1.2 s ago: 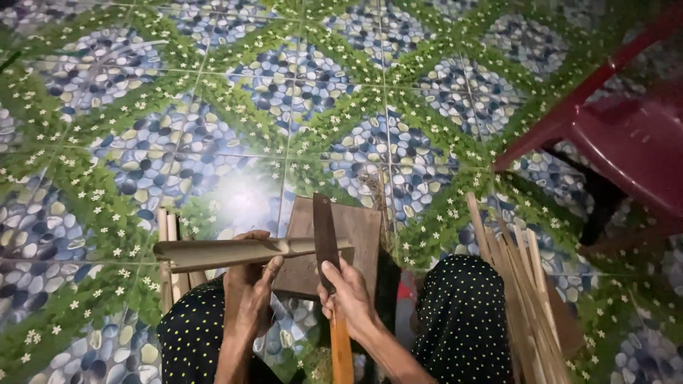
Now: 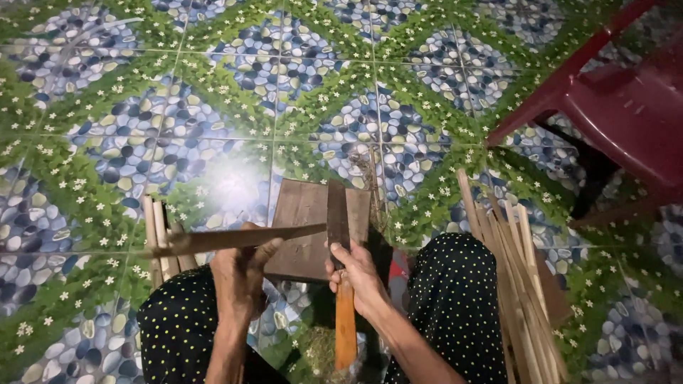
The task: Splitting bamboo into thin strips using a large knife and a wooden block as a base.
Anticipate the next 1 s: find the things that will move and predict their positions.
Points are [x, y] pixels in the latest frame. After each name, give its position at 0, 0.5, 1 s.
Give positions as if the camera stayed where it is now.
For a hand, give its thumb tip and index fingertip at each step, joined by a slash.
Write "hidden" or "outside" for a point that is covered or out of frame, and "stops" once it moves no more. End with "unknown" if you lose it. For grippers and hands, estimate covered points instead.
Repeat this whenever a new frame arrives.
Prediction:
wide split bamboo piece: [237, 238] [223, 236] [224, 238]
left hand: [280, 240]/[268, 249] [262, 236]/[256, 245] [268, 234]/[262, 226]
right hand: [332, 247]/[327, 246] [337, 253]/[341, 250] [338, 256]/[340, 252]

